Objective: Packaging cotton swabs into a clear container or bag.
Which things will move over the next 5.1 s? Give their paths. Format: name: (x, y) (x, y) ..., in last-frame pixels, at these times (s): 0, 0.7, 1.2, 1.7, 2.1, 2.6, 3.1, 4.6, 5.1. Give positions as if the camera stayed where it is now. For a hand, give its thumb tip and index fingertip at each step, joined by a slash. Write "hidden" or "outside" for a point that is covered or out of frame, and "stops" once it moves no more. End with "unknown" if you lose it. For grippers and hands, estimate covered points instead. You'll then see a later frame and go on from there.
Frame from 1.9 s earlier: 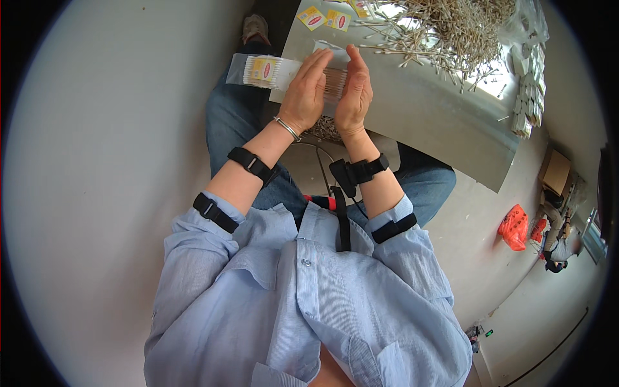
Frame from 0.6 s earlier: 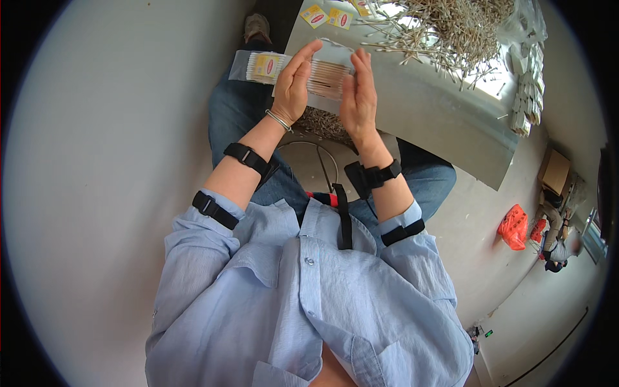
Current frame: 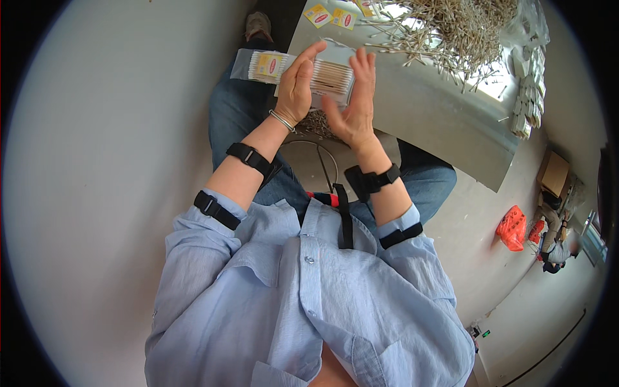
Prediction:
right hand: (337, 87)/(363, 57) (360, 88)/(375, 74) (401, 60)/(407, 66) (360, 98)/(362, 98) (337, 96)/(353, 77) (322, 87)/(355, 59) (351, 71)/(356, 50) (315, 98)/(341, 60) (317, 99)/(341, 61)

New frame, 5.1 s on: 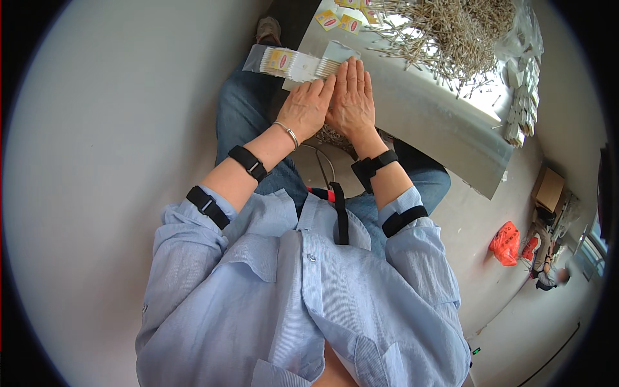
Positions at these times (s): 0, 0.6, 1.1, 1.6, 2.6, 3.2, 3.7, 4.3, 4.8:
left hand: (322, 103)/(331, 77) (327, 99)/(333, 72) (328, 96)/(334, 69) (329, 92)/(332, 63) (329, 79)/(335, 52) (321, 60)/(331, 43) (326, 66)/(337, 58) (330, 70)/(340, 60) (318, 58)/(328, 48)

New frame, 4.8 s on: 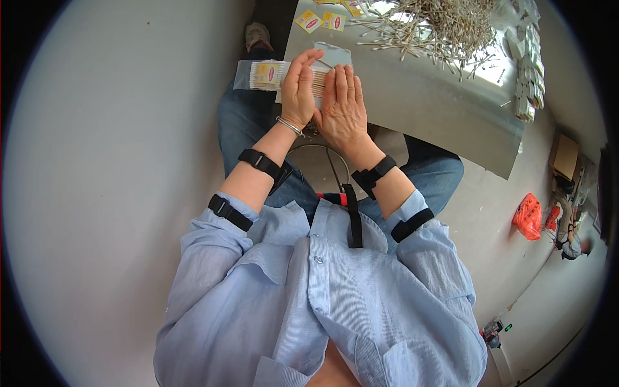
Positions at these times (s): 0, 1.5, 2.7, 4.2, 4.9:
aligned bundle of cotton swabs: (319, 83) hidden (322, 76) (297, 77) (293, 77)
clear bag with yellow label: (261, 74) (261, 74) (261, 74) (283, 77) (284, 76)
left hand: (306, 66)/(315, 52) (317, 92)/(322, 70) (315, 80)/(316, 56) (268, 61)/(281, 59) (268, 60)/(277, 59)
right hand: (309, 108)/(332, 72) (310, 106)/(330, 70) (308, 108)/(332, 71) (277, 106)/(303, 65) (303, 73)/(317, 45)

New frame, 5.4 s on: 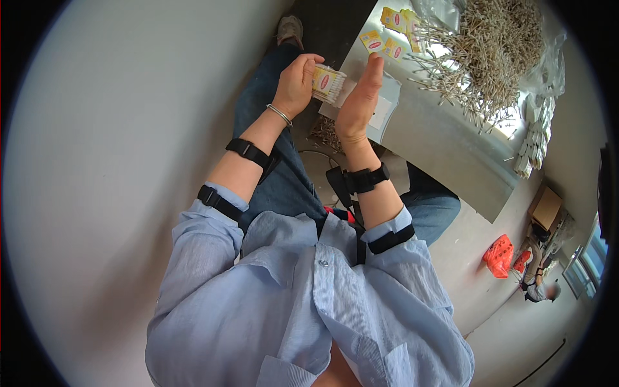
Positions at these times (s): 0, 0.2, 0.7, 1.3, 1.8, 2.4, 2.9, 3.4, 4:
clear bag with yellow label: (324, 82) (325, 83) (319, 80) (316, 76) (306, 74) stops
loose bunch of cotton swabs: hidden hidden hidden hidden (438, 81) (402, 82) (398, 85) stops
left hand: (313, 59)/(319, 61) (315, 59)/(320, 60) (312, 58)/(316, 60) (316, 69)/(313, 43) (355, 140)/(363, 122) (368, 111)/(376, 78) (369, 111)/(371, 92) (366, 112)/(373, 88) (354, 81)/(375, 73)
right hand: (375, 81)/(379, 58) (363, 82)/(368, 55) (330, 72)/(354, 49) (347, 179)/(342, 176) (432, 103)/(440, 90) (387, 98)/(398, 87) (409, 105)/(418, 92) (396, 104)/(401, 93) (401, 113)/(402, 109)

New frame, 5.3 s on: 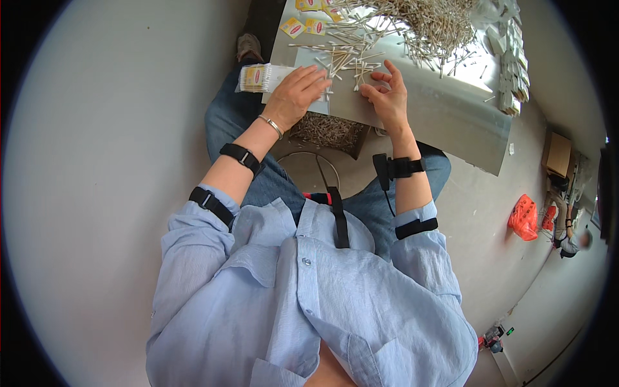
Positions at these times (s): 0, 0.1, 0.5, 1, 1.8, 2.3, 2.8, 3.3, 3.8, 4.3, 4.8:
loose bunch of cotton swabs: (342, 63) (343, 63) (342, 63) (339, 65) (339, 64) (324, 74) (320, 83) (308, 80) (309, 79) (311, 81) (315, 84)
left hand: (317, 96)/(328, 85) (321, 94)/(330, 85) (319, 104)/(315, 90) (313, 98)/(312, 90) (305, 99)/(316, 88) (308, 96)/(317, 82) (311, 94)/(310, 67) (311, 93)/(293, 57) (311, 92)/(294, 57) (311, 92)/(298, 58) (310, 92)/(301, 61)
right hand: (363, 86)/(384, 64) (365, 85)/(386, 63) (349, 122)/(344, 111) (331, 100)/(333, 96) (336, 85)/(342, 78) (338, 83)/(335, 78) (334, 91)/(327, 84) (325, 95)/(320, 77) (320, 84)/(327, 55) (334, 90)/(327, 78) (330, 75)/(331, 68)

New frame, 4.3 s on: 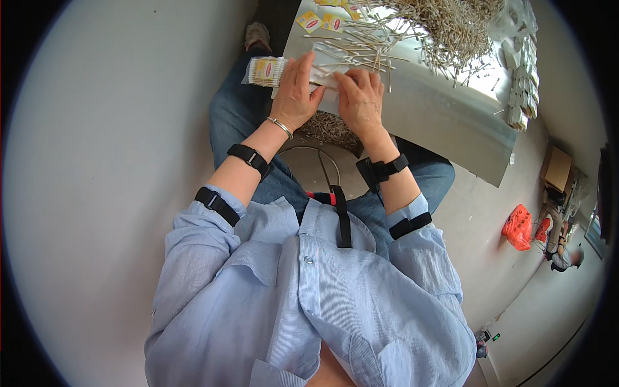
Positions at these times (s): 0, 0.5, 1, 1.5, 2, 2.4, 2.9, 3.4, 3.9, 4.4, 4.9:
left hand: (321, 89)/(312, 53) (321, 89)/(315, 56) (322, 93)/(315, 60) (322, 94)/(316, 73) (322, 93)/(318, 68) (321, 91)/(323, 65) (322, 93)/(329, 78) (323, 91)/(320, 60) (324, 92)/(312, 55) (322, 91)/(311, 55) (320, 91)/(326, 72)
right hand: (345, 89)/(339, 76) (343, 73)/(344, 66) (339, 78)/(340, 73) (351, 102)/(355, 95) (343, 92)/(343, 87) (329, 87)/(328, 78) (349, 62)/(351, 58) (352, 53)/(350, 47) (354, 87)/(358, 86) (346, 87)/(350, 83) (364, 91)/(371, 83)

